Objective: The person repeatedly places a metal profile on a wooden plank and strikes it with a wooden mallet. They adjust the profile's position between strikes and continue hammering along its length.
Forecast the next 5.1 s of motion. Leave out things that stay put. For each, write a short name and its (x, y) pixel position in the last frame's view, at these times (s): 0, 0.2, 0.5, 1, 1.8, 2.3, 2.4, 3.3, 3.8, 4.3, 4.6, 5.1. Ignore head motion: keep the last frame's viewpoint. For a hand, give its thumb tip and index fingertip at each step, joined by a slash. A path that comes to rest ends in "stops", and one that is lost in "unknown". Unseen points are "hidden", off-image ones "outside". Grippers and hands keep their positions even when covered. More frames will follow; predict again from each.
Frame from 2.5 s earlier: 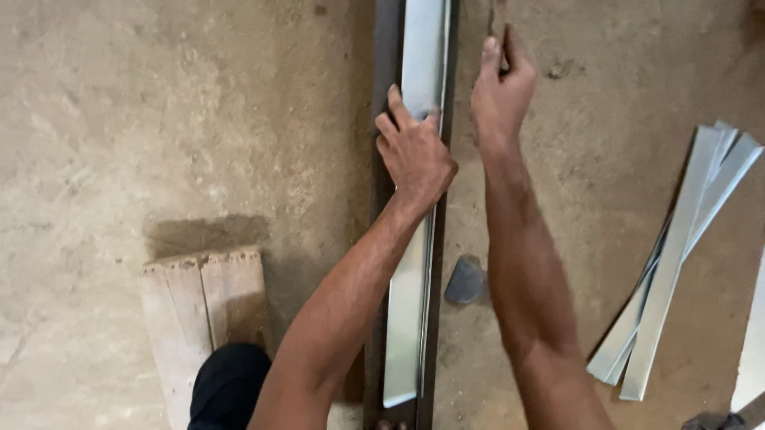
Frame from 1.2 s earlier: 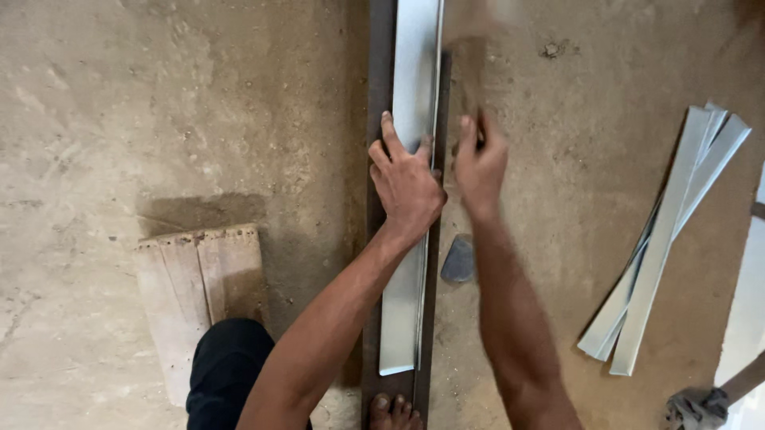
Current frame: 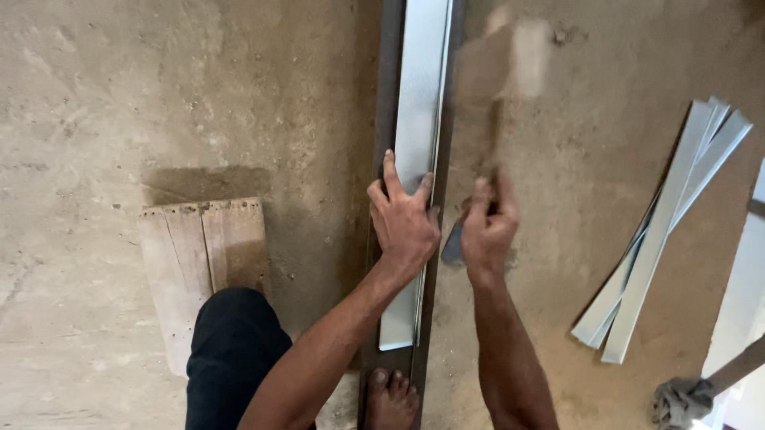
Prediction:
wooden mallet: (500, 90) (492, 51) (526, 131) (542, 150) (483, 194) (495, 221) (461, 223) (476, 247) (456, 217) (459, 277) (496, 296) (480, 327)
long silver metal profile: (417, 125) (418, 126) (418, 131) (417, 131) (411, 147) (412, 150) (413, 148) (408, 158) (407, 159) (405, 177) (406, 182) (404, 205)
left hand: (434, 210)/(430, 180) (434, 212)/(431, 180) (434, 223)/(430, 193) (433, 237)/(428, 205) (428, 267)/(423, 234) (429, 268)/(419, 240) (432, 269)/(419, 246) (424, 317)/(413, 285) (420, 325)/(411, 299) (419, 345)/(412, 320) (407, 344)/(408, 322) (389, 342)/(392, 318)
right hand: (479, 182)/(482, 169) (480, 149)/(488, 134) (477, 212)/(487, 198) (475, 219)/(486, 199) (462, 276)/(461, 258) (461, 293)/(473, 272) (453, 294)/(457, 276) (456, 313)/(456, 295) (453, 303)/(452, 289) (447, 358)/(448, 342) (456, 363)/(466, 339) (445, 378)/(450, 358)

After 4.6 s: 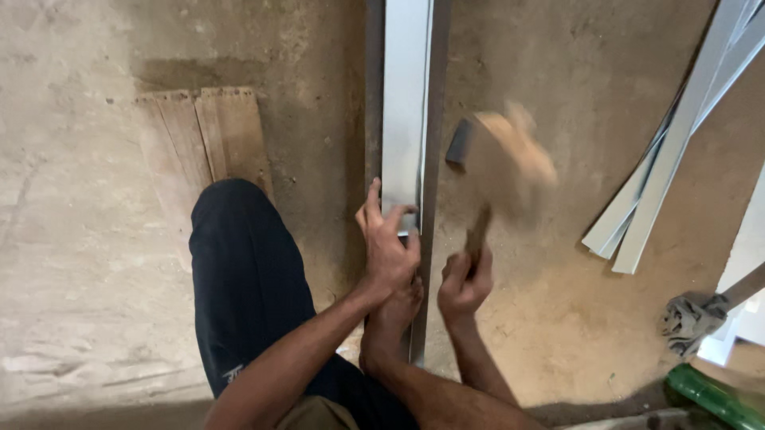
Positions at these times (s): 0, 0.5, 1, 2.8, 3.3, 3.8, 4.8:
wooden mallet: (502, 182) (485, 215) (464, 252) (433, 248) (469, 283) outside outside
long silver metal profile: (405, 55) (404, 79) (405, 94) hidden (416, 17) outside outside
left hand: (410, 233)/(411, 211) (393, 230)/(395, 206) (385, 227)/(381, 191) unknown
right hand: (460, 250)/(471, 229) (450, 266)/(454, 249) (444, 302)/(448, 284) (437, 316)/(444, 301) (453, 321)/(449, 326) (510, 60)/(492, 74) outside

